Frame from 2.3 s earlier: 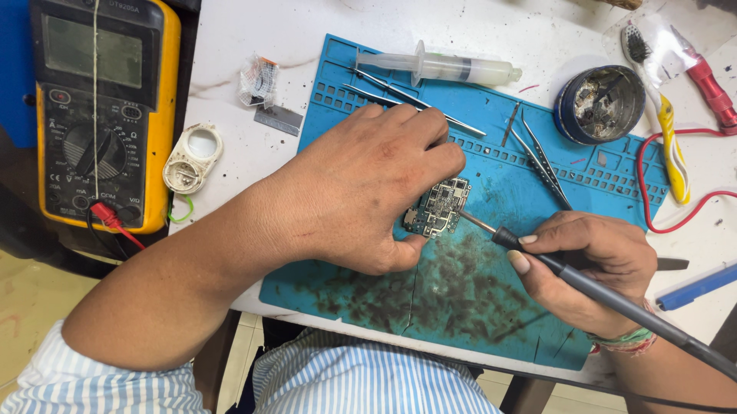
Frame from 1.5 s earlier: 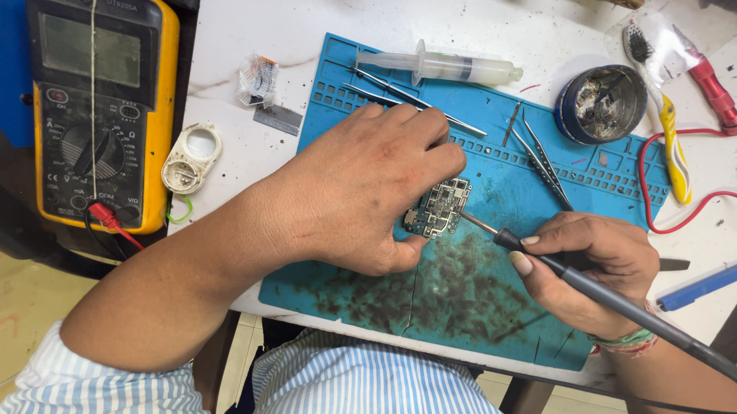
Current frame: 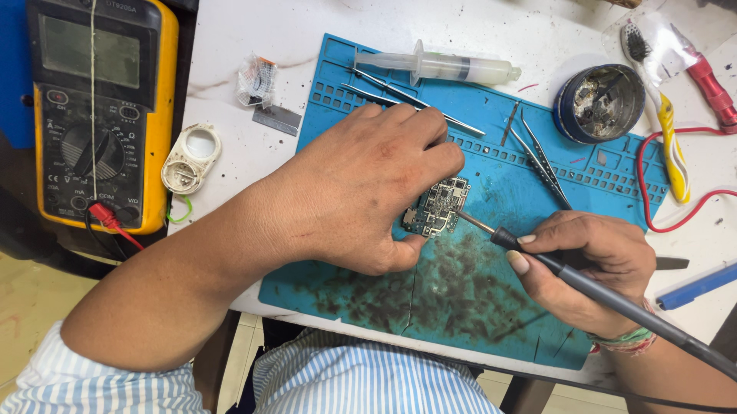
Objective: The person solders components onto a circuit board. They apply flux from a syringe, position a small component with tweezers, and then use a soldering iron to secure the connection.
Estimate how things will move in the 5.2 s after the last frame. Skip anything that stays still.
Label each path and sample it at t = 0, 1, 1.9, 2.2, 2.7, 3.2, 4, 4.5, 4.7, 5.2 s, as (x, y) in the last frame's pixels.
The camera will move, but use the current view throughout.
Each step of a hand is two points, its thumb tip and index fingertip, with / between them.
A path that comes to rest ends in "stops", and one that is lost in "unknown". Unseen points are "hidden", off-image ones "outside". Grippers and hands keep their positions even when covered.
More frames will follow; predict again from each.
small green circuit board: (436, 207) (436, 207) (436, 206) (434, 206) (437, 208) (435, 209) (440, 224) stops
left hand: (412, 240)/(443, 169) (411, 241)/(442, 171) (412, 240)/(442, 169) (415, 241)/(430, 167) (394, 242)/(443, 180) (411, 237)/(432, 174) (416, 246)/(431, 195) stops

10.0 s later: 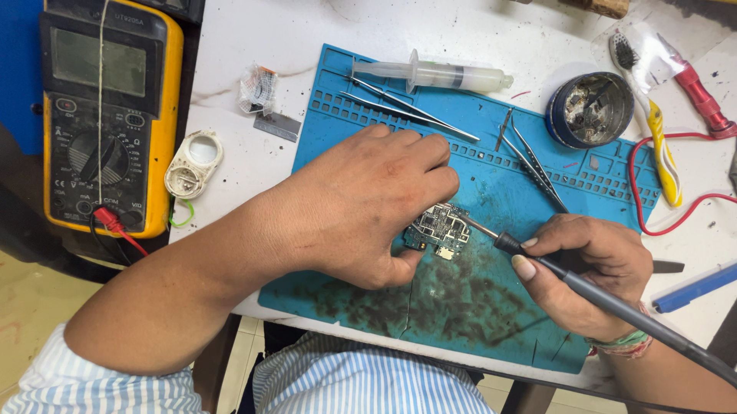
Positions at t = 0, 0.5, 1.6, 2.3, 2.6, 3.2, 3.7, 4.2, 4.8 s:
small green circuit board: (438, 229) (440, 226) (447, 224) stops
grey soldering iron: (598, 296) (604, 294) (603, 304) (587, 306) stops
left hand: (408, 257)/(430, 197) (422, 256)/(414, 197) (417, 262)/(439, 192) stops
right hand: (525, 259)/(538, 251) (529, 256)/(544, 246) (531, 265)/(543, 258) (508, 268)/(522, 259) stops

